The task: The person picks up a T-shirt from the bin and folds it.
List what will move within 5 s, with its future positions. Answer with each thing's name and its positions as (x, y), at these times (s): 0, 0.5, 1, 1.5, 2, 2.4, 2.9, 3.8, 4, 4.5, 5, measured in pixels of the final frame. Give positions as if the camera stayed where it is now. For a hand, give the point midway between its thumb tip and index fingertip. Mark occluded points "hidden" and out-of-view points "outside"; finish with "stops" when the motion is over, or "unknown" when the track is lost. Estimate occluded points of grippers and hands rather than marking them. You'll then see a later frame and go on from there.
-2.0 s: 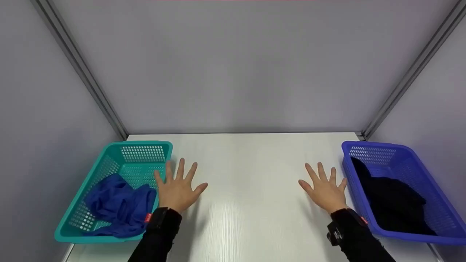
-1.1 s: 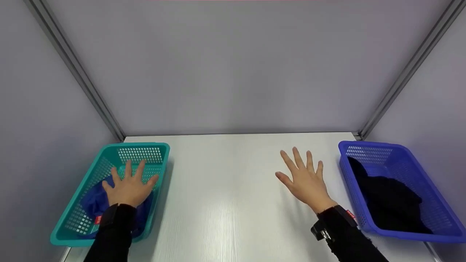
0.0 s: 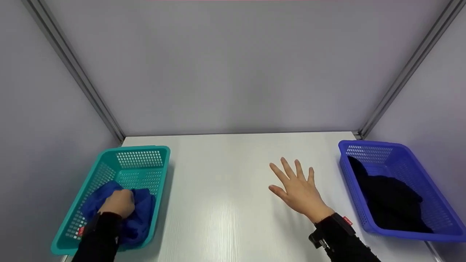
blue T-shirt: (124, 213) (154, 178) (203, 157) (233, 173) (236, 190) (243, 201) (237, 207) (248, 216) (248, 205) (252, 205) (256, 213)
left hand: (128, 203) (150, 138) (191, 112) (249, 136) (248, 157) (221, 189) (253, 188) (250, 194) (235, 179) (220, 170) (216, 191)

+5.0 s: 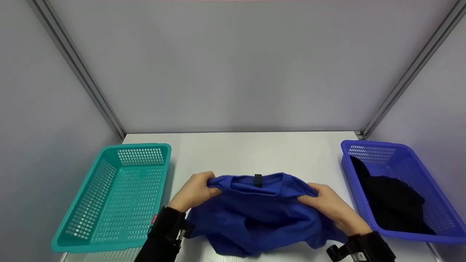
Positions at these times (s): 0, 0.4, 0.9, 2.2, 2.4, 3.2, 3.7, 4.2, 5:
blue T-shirt: (258, 213) (254, 208) (254, 202) (252, 184) (251, 184) (252, 183) (252, 183) (252, 184) (250, 191)
left hand: (218, 190) (204, 177) (206, 163) (241, 214) (241, 225) (233, 206) (242, 213) (217, 193) (226, 221)
right hand: (297, 198) (311, 186) (322, 177) (264, 223) (258, 230) (266, 222) (267, 220) (269, 221) (250, 229)

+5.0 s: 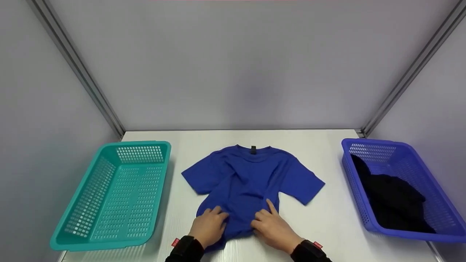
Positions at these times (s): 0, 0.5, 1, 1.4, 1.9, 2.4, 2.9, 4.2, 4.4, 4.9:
blue T-shirt: (250, 189) (246, 195) (245, 196) (249, 193) (268, 191) (257, 185) (262, 188) (253, 183) (260, 180) (262, 179)
left hand: (226, 219) (207, 204) (238, 219) (243, 226) (252, 224) (213, 201) (214, 196) (189, 210) (208, 208) (205, 199)
right hand: (250, 228) (265, 242) (270, 214) (285, 206) (297, 208) (277, 208) (291, 200) (275, 207) (290, 198) (290, 202)

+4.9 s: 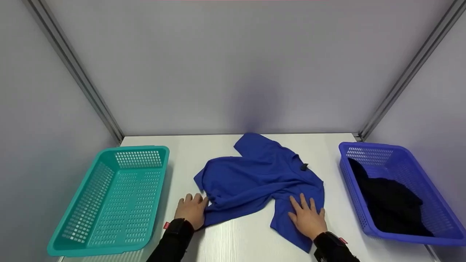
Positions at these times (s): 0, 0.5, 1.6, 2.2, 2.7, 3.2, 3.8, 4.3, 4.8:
blue T-shirt: (260, 183) (260, 182) (256, 181) (254, 184) (254, 184) (253, 184) (251, 184) (254, 184) (261, 194)
left hand: (204, 204) (203, 194) (205, 205) (187, 208) (194, 202) unknown
right hand: (289, 206) (290, 207) (290, 208) (294, 215) (295, 231) (317, 217) (326, 205) (340, 196) (335, 186)

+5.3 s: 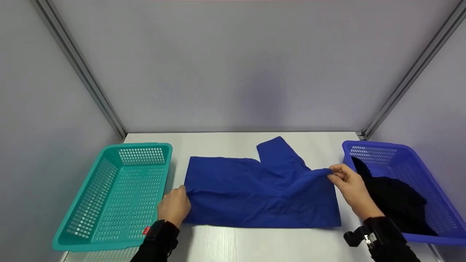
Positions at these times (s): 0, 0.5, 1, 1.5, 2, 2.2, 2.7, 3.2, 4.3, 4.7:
blue T-shirt: (262, 191) (260, 192) (258, 192) (257, 199) (258, 205) (258, 206) (259, 212) (260, 216) stops
left hand: (183, 196) (199, 200) (206, 216) (202, 206) (200, 208) (199, 206) (197, 211) (197, 209) (192, 206) (192, 203)
right hand: (328, 173) (322, 180) (304, 212) (299, 201) (299, 201) (299, 199) (299, 206) (296, 201) (305, 193) (306, 190)

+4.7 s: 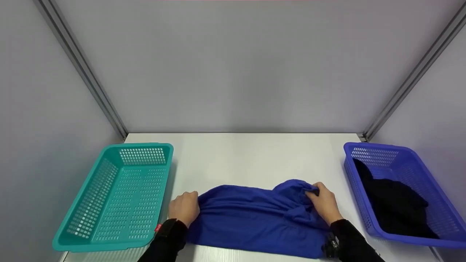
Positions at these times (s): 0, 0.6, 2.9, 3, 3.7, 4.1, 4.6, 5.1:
blue T-shirt: (261, 218) (260, 211) (258, 217) (258, 216) (258, 217) (258, 208) (252, 209) (256, 206)
left hand: (193, 204) (191, 183) unknown
right hand: (308, 191) (317, 163) (316, 215) (309, 206) (296, 228) (288, 217) (266, 219) (277, 199)

